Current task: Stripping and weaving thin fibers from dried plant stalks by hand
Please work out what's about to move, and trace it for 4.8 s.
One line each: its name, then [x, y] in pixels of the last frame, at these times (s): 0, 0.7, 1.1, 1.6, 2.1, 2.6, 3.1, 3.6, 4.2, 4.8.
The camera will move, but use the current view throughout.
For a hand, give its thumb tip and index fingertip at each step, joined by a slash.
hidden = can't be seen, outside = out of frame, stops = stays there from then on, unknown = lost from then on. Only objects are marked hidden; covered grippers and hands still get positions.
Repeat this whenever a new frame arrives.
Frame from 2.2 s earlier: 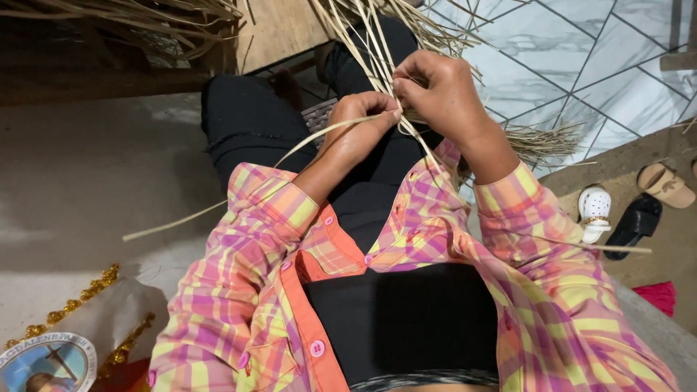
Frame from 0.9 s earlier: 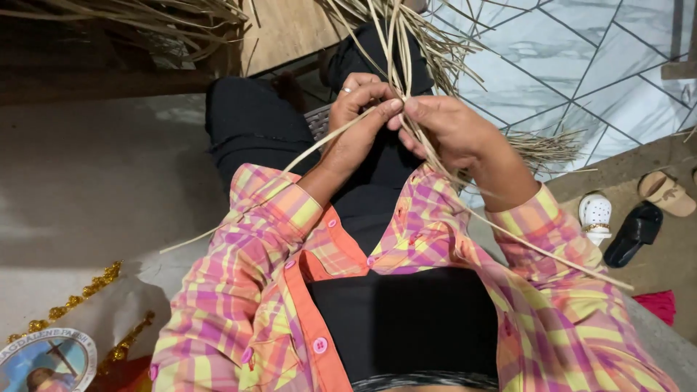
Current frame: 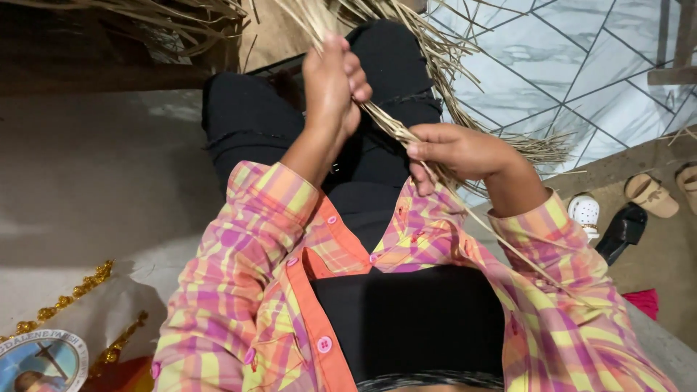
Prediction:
knotted bunch of woven fiber strips: [401, 132] [405, 113] [403, 110] [399, 112] [396, 114] [398, 114] [397, 112] [431, 100] stops
single thin dried fiber strip: hidden hidden hidden hidden hidden hidden outside [389, 25] [365, 117] [350, 134]
left hand: [329, 32]/[348, 49] [386, 93]/[382, 93] [394, 119]/[393, 102] [396, 116]/[390, 115] [390, 117]/[379, 126] [398, 119]/[378, 118] [399, 121]/[377, 118] [401, 62]/[420, 90] outside outside
right hand: [409, 152]/[418, 160] [418, 119]/[427, 139] [414, 121]/[417, 134] [432, 141]/[445, 147] [449, 29]/[446, 22] outside outside [430, 30]/[431, 29] [434, 264]/[435, 258] [459, 290]/[444, 286]

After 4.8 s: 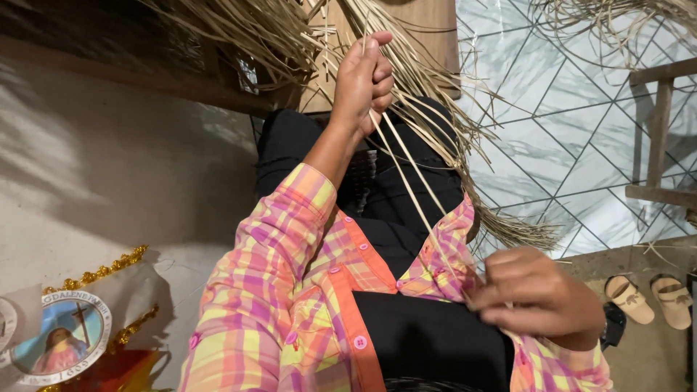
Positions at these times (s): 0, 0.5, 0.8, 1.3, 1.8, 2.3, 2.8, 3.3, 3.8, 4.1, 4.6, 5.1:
knotted bunch of woven fiber strips: [458, 162] [458, 162] [458, 162] [474, 163] [470, 158] [470, 158] [447, 162] [417, 183] [420, 167] [421, 162] stops
single thin dried fiber strip: [401, 172] [401, 153] [388, 145] [415, 154] [407, 199] [466, 214] [405, 192] [401, 220] [396, 219] [393, 215] [398, 210] [380, 189]
left hand: [372, 40]/[390, 38] [354, 33]/[372, 44] [350, 43]/[362, 50] [408, 108]/[435, 90] [461, 236]/[451, 229] [464, 222]/[452, 222] [407, 132]/[393, 145] [431, 77]/[428, 74] [381, 47]/[362, 42] [402, 147]/[406, 145] [421, 161]/[414, 161] [419, 162]/[417, 164]
right hand: [480, 313]/[467, 309] [520, 336]/[499, 334] [539, 306]/[561, 316] [506, 194]/[499, 177] [471, 221]/[469, 224] [468, 218]/[465, 213] [446, 187]/[450, 187] [438, 213]/[442, 217] [445, 221]/[448, 224] [446, 213]/[447, 220] [462, 199]/[463, 198] [428, 156]/[435, 158]

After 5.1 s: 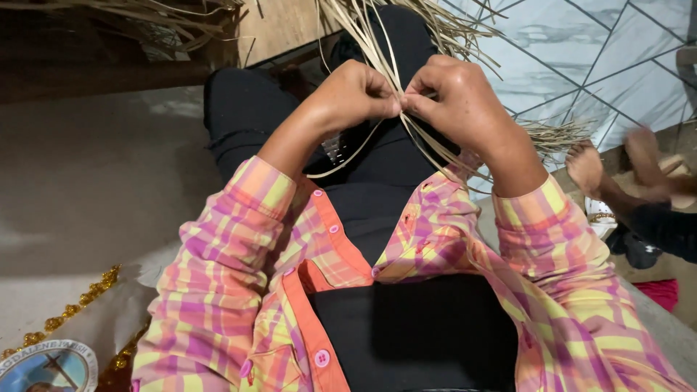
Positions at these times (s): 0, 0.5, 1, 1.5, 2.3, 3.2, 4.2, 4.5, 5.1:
left hand: [396, 109]/[394, 112] [378, 102]/[398, 113] [397, 94]/[390, 94] [398, 112]/[397, 114] [396, 120]/[398, 116] [396, 115]/[395, 115] [402, 116]/[394, 119] [399, 111]/[389, 123] [398, 115]/[398, 107]
right hand: [406, 98]/[415, 100] [412, 104]/[410, 98] [401, 109]/[404, 105] [408, 94]/[412, 91] [360, 14]/[371, 4] [412, 129]/[419, 125] [408, 106]/[417, 116] [426, 100]/[411, 91] [407, 132]/[414, 130]

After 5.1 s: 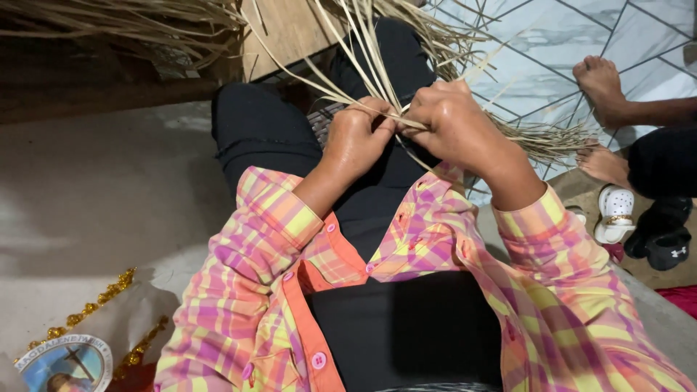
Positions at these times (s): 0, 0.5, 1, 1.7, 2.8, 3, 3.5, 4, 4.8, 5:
right hand: [402, 134]/[409, 132] [421, 72]/[416, 77] [403, 111]/[401, 108] [398, 109]/[397, 106] [423, 105]/[425, 112] [411, 128]/[411, 125] [396, 149]/[399, 115] [412, 133]/[416, 118] [476, 17]/outside [463, 29]/[482, 26]

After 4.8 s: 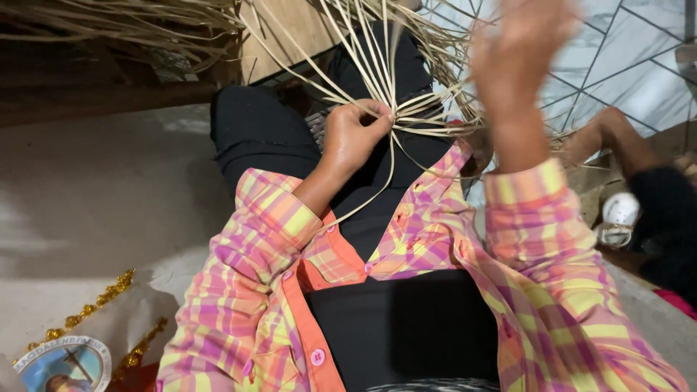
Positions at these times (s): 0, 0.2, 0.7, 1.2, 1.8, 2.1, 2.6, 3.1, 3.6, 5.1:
left hand: [389, 116]/[390, 121] [387, 112]/[387, 115] [389, 114]/[388, 107] [393, 112]/[389, 102] [391, 111]/[386, 102] [394, 115]/[389, 103] [402, 123]/[388, 111] [285, 6]/[255, 1] [376, 126]/[373, 110] [381, 127]/[359, 138]
right hand: [471, 22]/[506, 1] [458, 34]/[477, 31] [391, 130]/[395, 133] [395, 115]/[399, 126] [397, 119]/[402, 120] [386, 119]/[390, 119] [398, 125]/[390, 125] [403, 135]/[413, 151] [389, 124]/[394, 142] [414, 3]/outside

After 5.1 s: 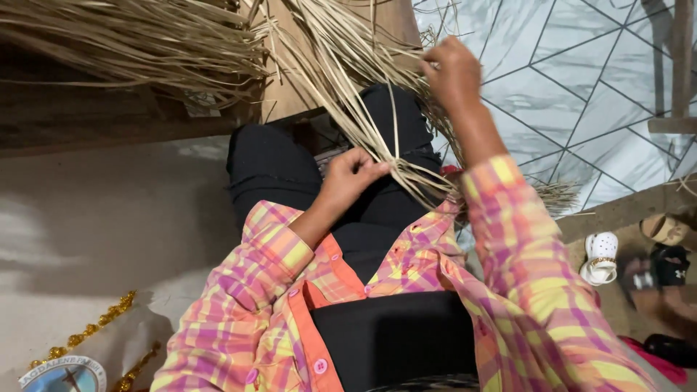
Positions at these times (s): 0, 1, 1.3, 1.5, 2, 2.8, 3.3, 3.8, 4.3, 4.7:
knotted bunch of woven fiber strips: [393, 163] [407, 153] stops
single thin dried fiber strip: [414, 54] [408, 55] [428, 54] [474, 104] [519, 132] [417, 105] [412, 127] [368, 178] [350, 155] [347, 159]
left hand: [387, 166]/[365, 175] [320, 61]/[343, 17] [307, 39]/outside [297, 36]/outside [420, 163]/[459, 145] [354, 150]/[346, 154] [368, 118]/[364, 119] [379, 107]/[406, 109] [304, 7]/[325, 9] outside/[308, 4]
right hand: [420, 62]/[425, 59] [408, 77]/[415, 77] [446, 93]/[456, 96] [513, 115]/[518, 126] [626, 95]/[628, 101] [494, 100]/[490, 93] [438, 138]/[437, 136] [373, 206]/[380, 207] [391, 245]/[384, 241] [403, 268]/[396, 254]

